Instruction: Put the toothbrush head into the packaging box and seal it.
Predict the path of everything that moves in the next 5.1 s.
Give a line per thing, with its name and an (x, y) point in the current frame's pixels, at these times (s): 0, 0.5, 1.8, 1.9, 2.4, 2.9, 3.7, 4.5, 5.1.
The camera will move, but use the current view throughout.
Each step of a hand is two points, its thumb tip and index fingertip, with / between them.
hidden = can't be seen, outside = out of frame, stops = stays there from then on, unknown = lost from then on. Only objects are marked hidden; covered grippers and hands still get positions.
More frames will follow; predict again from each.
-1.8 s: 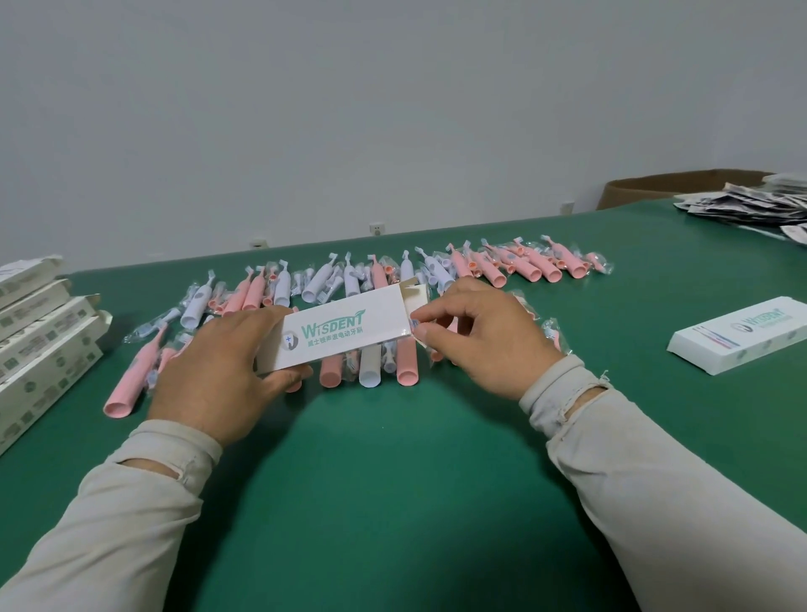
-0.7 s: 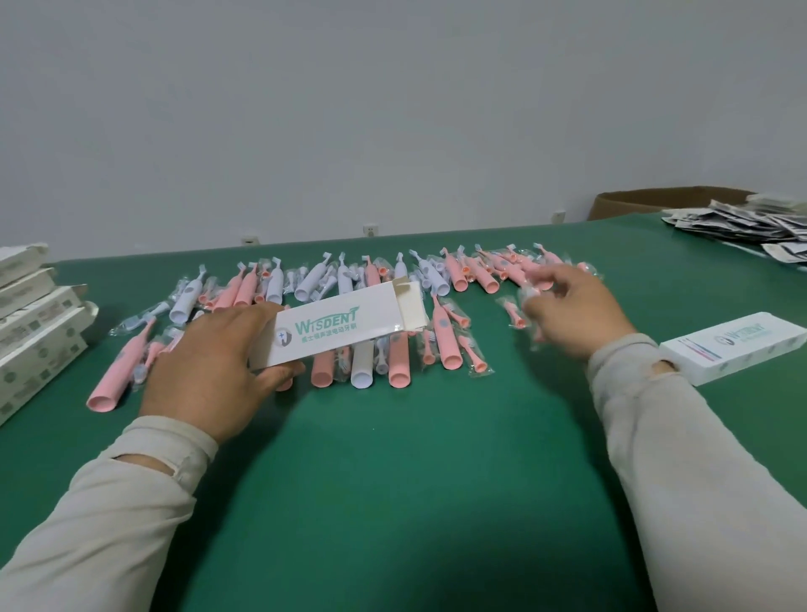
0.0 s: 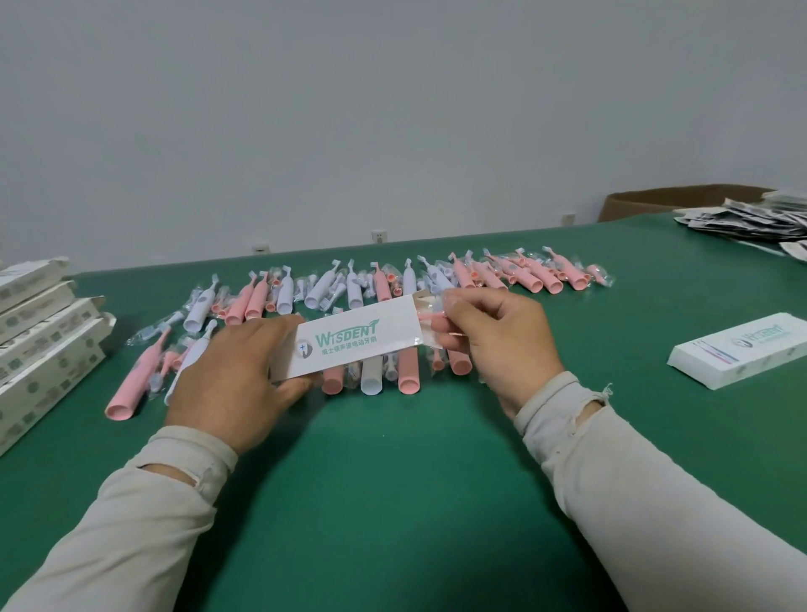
pink toothbrush head in clear wrapper: (523, 317) (523, 317) (488, 309) (458, 299) (446, 293) hidden hidden hidden hidden
right hand: (448, 300)/(441, 297) (428, 335)/(419, 321) (485, 296)/(475, 288) (468, 288)/(469, 277) (467, 287)/(476, 281) (430, 312)/(418, 314) (432, 332)/(437, 308) (432, 315)/(407, 286) (431, 308)/(426, 301)

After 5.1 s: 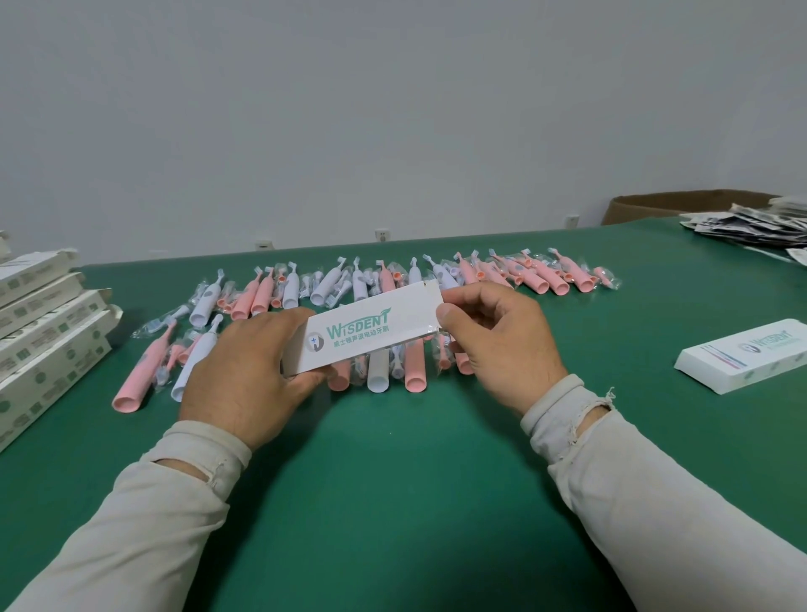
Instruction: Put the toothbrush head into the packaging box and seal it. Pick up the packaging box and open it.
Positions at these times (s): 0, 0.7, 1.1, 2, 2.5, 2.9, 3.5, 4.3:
white Wisdent packaging box: (366, 327) (361, 326) (379, 315) outside outside stops
white Wisdent packaging box: hidden hidden hidden hidden hidden outside outside (457, 260)
left hand: (322, 369)/(311, 313) (325, 366)/(310, 310) (342, 368)/(327, 307) (425, 408)/(423, 369) (400, 381)/(398, 358) (289, 374)/(290, 373) outside (410, 345)/(408, 354)
right hand: (440, 306)/(436, 300) (447, 327)/(417, 294) (438, 310)/(456, 280) outside/(805, 396) (652, 326)/(668, 314) (420, 327)/(418, 326) (394, 347)/(394, 351) (423, 298)/(401, 297)

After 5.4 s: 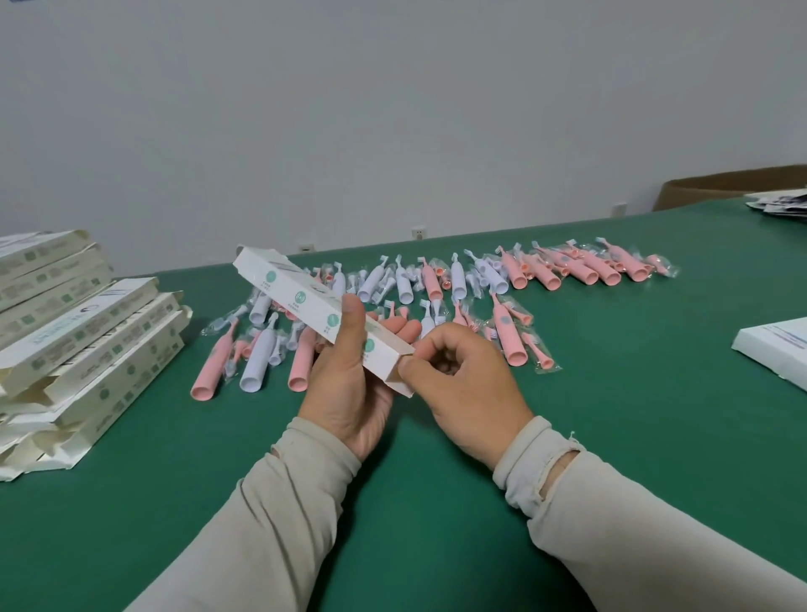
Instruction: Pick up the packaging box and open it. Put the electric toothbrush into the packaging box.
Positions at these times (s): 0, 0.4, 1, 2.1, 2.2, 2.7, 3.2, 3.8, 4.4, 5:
white Wisdent packaging box: (325, 315) (319, 331) (334, 322) (411, 311) (413, 305) (389, 300) (393, 303) (401, 306) (406, 311) (400, 320)
pink electric toothbrush: (507, 331) (507, 331) (507, 331) (507, 331) (507, 331) (507, 331) (522, 321) (527, 326) (552, 286) (537, 269)
left hand: (358, 301)/(387, 294) (339, 291)/(373, 283) (365, 292)/(400, 307) (401, 355)/(365, 313) (392, 352)/(362, 314) (363, 338)/(327, 305) (368, 340)/(331, 308) (371, 346)/(340, 308) (369, 352)/(340, 307) (368, 357)/(345, 307)
right hand: (399, 363)/(413, 370) (385, 379)/(389, 347) (403, 353)/(403, 348) (465, 303)/(449, 310) (465, 300)/(453, 312) (520, 301)/(525, 300) (528, 329)/(526, 341) (528, 334)/(540, 326) (539, 278)/(545, 265) (515, 289)/(516, 267)

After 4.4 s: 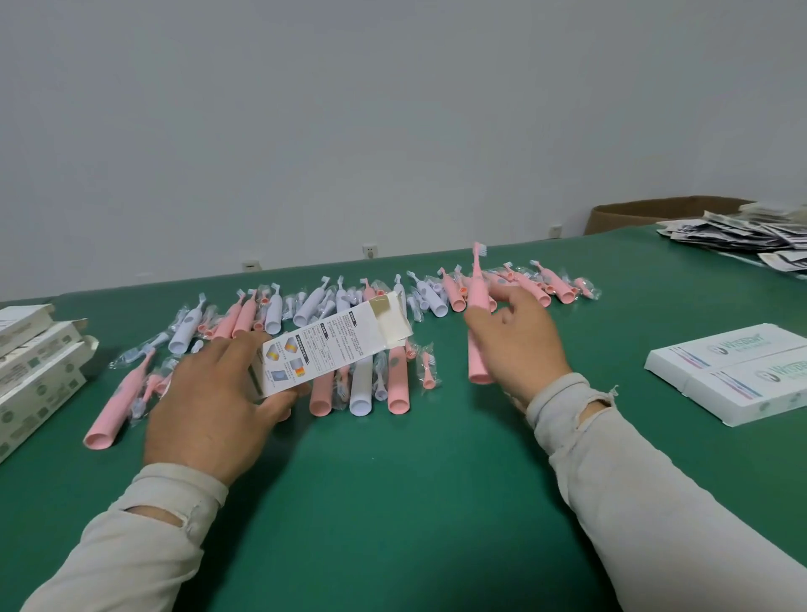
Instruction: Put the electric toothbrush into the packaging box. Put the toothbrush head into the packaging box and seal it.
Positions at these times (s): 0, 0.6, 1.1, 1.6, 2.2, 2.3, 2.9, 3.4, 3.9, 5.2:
pink electric toothbrush: (479, 315) (462, 300) (448, 329) (411, 337) (397, 341) (394, 339) (395, 348) hidden hidden hidden
left hand: (295, 386)/(265, 338) (295, 392)/(270, 338) (295, 395)/(270, 340) (299, 394)/(273, 342) (295, 393)/(268, 338) (292, 395)/(264, 339) (299, 392)/(273, 337) (306, 391)/(285, 340) (302, 391)/(281, 335) (292, 389)/(275, 345)
right hand: (468, 306)/(475, 293) (444, 318)/(446, 295) (426, 362)/(412, 328) (422, 335)/(418, 321) (415, 333)/(422, 316) (426, 330)/(430, 312) (408, 341)/(400, 338) (405, 347)/(396, 347) (404, 350)/(397, 349) (506, 346)/(525, 358)

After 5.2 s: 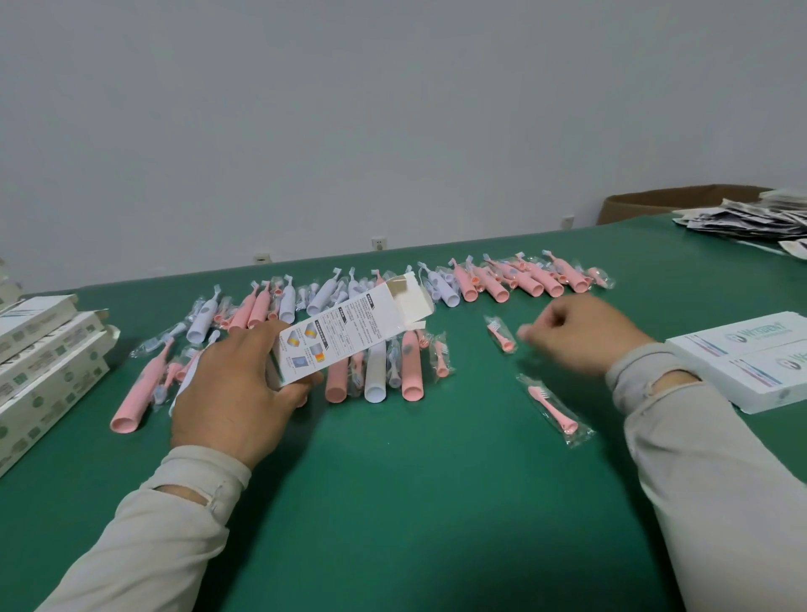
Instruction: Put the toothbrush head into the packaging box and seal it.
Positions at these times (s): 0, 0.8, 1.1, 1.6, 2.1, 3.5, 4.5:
white Wisdent packaging box: (345, 331) (350, 337) (360, 346) (363, 345) (352, 340) (363, 347) (358, 348)
pink toothbrush head in clear wrapper: (555, 411) (448, 293) (431, 315) hidden hidden hidden hidden
pink toothbrush head in clear wrapper: (501, 334) (501, 334) (500, 337) (499, 342) (498, 345) (430, 326) hidden
left hand: (308, 376)/(291, 332) (309, 381)/(291, 328) (323, 380)/(308, 331) (326, 379)/(311, 334) (313, 379)/(293, 332) (326, 383)/(311, 334) (318, 388)/(309, 338)
right hand: (520, 334)/(539, 346) (479, 277)/(490, 268) (439, 304)/(450, 299) (460, 264)/(426, 290) (503, 343)/(503, 352) (428, 323)/(433, 325) (432, 344)/(415, 297)

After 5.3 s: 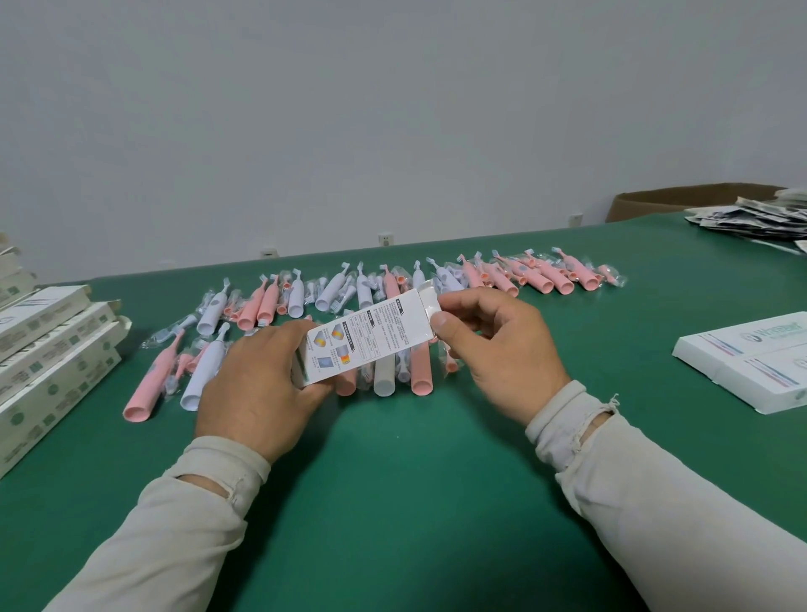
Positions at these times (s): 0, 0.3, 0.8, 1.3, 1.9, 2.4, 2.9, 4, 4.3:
white Wisdent packaging box: (367, 336) (366, 336) (418, 324) (709, 275) (729, 317) (729, 325) (730, 329) outside (795, 313)
left hand: (330, 375)/(316, 333) (329, 373)/(316, 326) (383, 383)/(363, 324) (421, 410)/(417, 369) (419, 410)/(420, 384) (418, 410)/(419, 388) (414, 414)/(421, 397) (652, 335)/(641, 298) (774, 335)/(739, 310)
right hand: (434, 315)/(434, 301) (433, 319)/(428, 316) (447, 311)/(445, 316) (668, 290)/(703, 278) (730, 312)/(743, 317) (695, 325)/(735, 332) (754, 333)/(697, 311) outside outside

